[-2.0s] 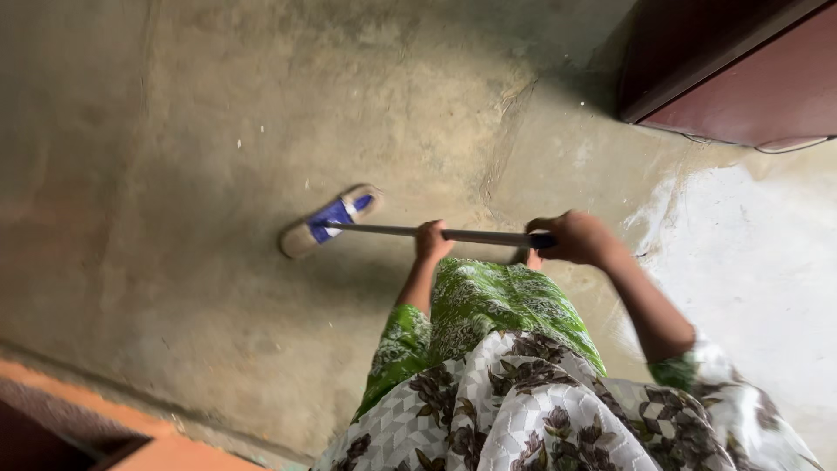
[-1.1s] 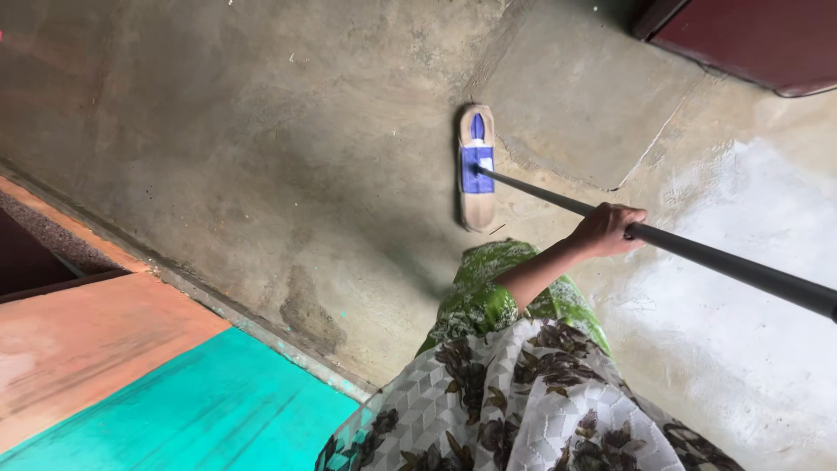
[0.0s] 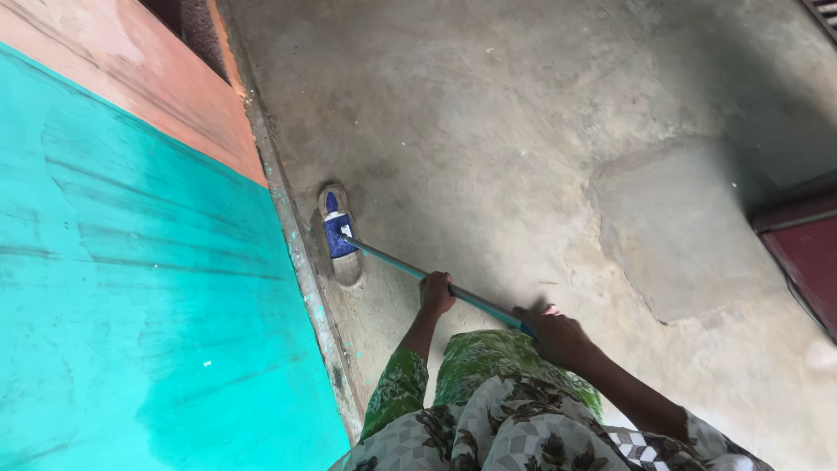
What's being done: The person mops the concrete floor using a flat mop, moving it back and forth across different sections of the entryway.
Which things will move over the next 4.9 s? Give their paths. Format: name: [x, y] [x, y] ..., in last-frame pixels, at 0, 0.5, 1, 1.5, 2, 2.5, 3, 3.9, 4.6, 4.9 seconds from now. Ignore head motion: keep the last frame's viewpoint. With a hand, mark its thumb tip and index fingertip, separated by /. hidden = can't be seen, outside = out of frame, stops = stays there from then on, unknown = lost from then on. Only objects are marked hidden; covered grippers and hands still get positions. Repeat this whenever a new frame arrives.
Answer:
flat mop with blue and beige head and long handle: [344, 235] [417, 284] [608, 374] [494, 427] [418, 444] outside outside [477, 424] [447, 335] [423, 289]
left hand: [454, 287]/[451, 284] [560, 334]/[558, 332] outside/[774, 468] [660, 468]/[654, 453] outside outside outside outside outside [537, 408]/[523, 410]
right hand: [534, 339]/[518, 308] [670, 405]/[661, 397] outside outside outside outside outside outside outside outside/[555, 459]

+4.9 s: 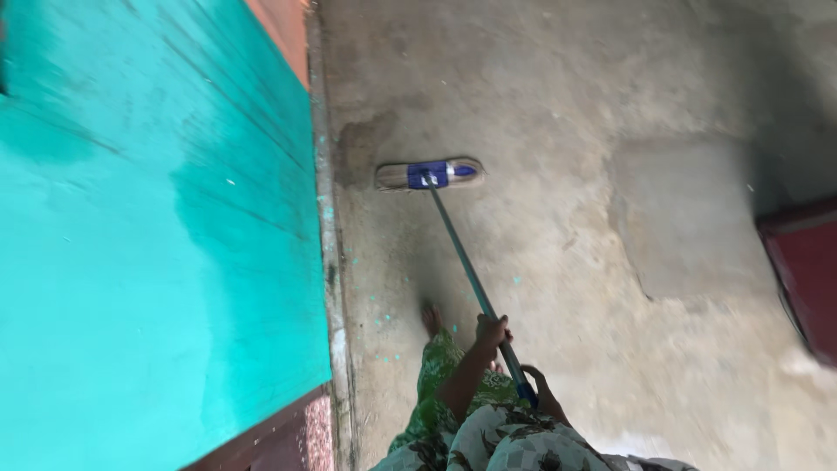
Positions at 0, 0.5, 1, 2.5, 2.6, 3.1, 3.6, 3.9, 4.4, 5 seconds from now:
flat mop with blue and beige head and long handle: [429, 178] [389, 69] outside outside outside outside outside outside outside outside
left hand: [508, 311]/[494, 314] [434, 180]/[433, 191] [418, 101]/[409, 101] outside outside outside outside outside outside outside
right hand: [509, 393]/[515, 350] [425, 232]/[439, 210] [410, 95]/[399, 106] outside outside outside outside outside outside outside

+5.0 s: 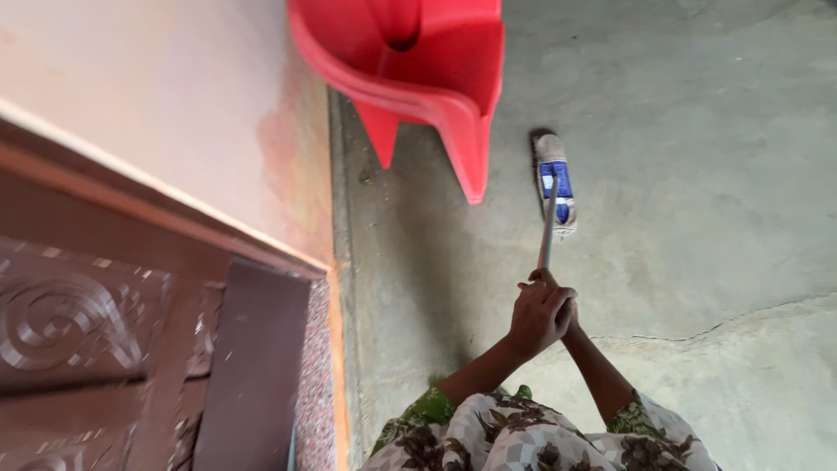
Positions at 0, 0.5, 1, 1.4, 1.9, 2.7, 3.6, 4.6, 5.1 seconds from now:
flat mop with blue and beige head and long handle: [555, 181] [581, 89] [600, 41] [626, 32] [643, 5] outside outside outside outside
left hand: [571, 304]/[570, 294] [612, 207]/[610, 201] [695, 113]/[687, 110] [639, 93]/[629, 105] [636, 66]/[635, 78] [657, 109]/[657, 115] outside outside outside
right hand: [546, 283]/[528, 282] [567, 203]/[568, 192] [620, 135]/[626, 129] [676, 79]/[674, 82] [686, 32]/[690, 30] [728, 67]/[723, 75] outside outside outside

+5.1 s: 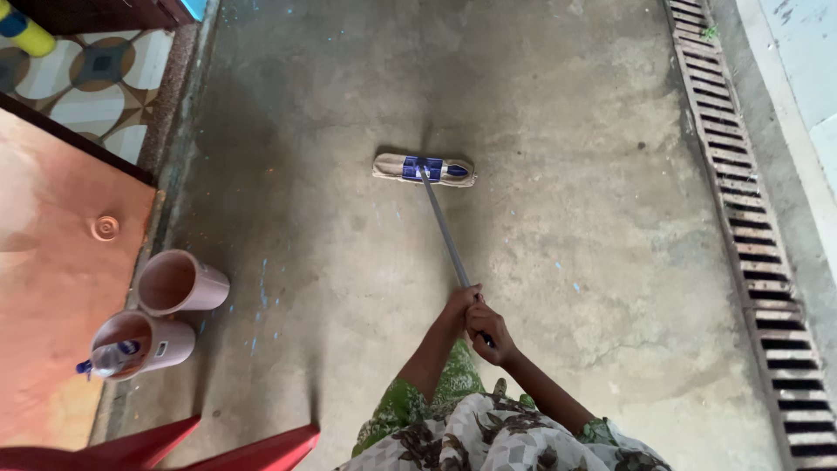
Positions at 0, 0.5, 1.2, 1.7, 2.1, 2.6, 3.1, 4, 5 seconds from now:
flat mop with blue and beige head and long handle: [422, 170] [416, 92] [414, 24] outside outside outside outside outside outside
left hand: [484, 279]/[482, 295] [470, 187]/[471, 199] [471, 130]/[469, 135] [463, 77]/[464, 81] [476, 101]/[473, 112] [430, 4]/[434, 9] [422, 2]/[422, 9] [449, 30]/[447, 37] outside
right hand: [478, 338]/[483, 336] [465, 212]/[467, 212] [467, 134]/[468, 132] [459, 74]/[463, 70] [478, 99]/[481, 95] outside outside outside/[460, 7] outside

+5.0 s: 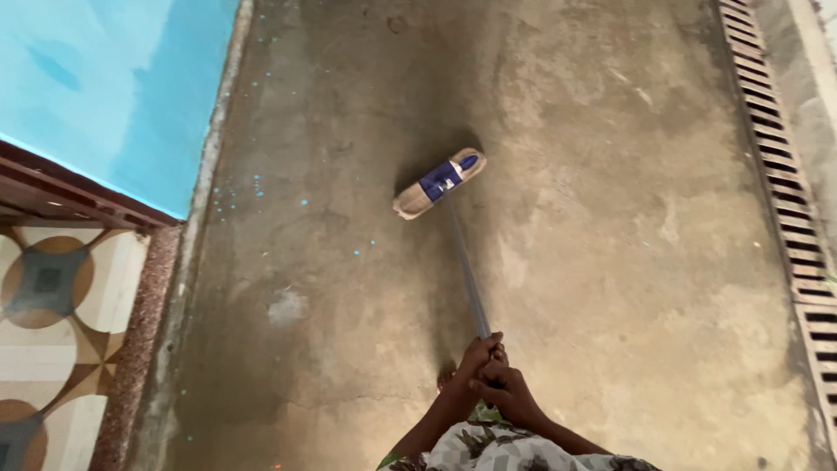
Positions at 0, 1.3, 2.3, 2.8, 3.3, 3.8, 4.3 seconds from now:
flat mop with blue and beige head and long handle: [442, 183] [451, 39] [498, 70] [524, 37] [552, 69] outside outside
left hand: [499, 332]/[495, 345] [506, 164]/[500, 171] [522, 213]/[519, 216] [542, 186]/[536, 188] [588, 207]/[581, 212] [585, 112]/[582, 116] [607, 99]/[604, 102]
right hand: [476, 383]/[493, 396] [490, 177]/[491, 182] [497, 245]/[503, 248] [529, 221]/[530, 224] [568, 257]/[570, 257] [594, 104]/[594, 109] [633, 90]/[630, 94]

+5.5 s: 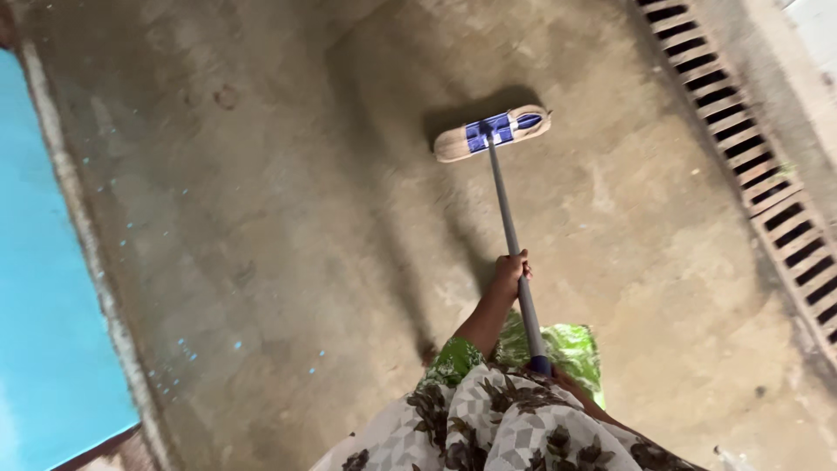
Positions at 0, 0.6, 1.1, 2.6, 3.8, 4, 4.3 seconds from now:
flat mop with blue and beige head and long handle: [489, 133] [378, 218] [432, 290] outside outside outside outside
left hand: [530, 242]/[527, 254] [439, 317]/[440, 329] [510, 430]/[499, 424] outside outside outside outside
right hand: [520, 363]/[517, 352] [442, 448]/[443, 425] outside outside outside outside outside

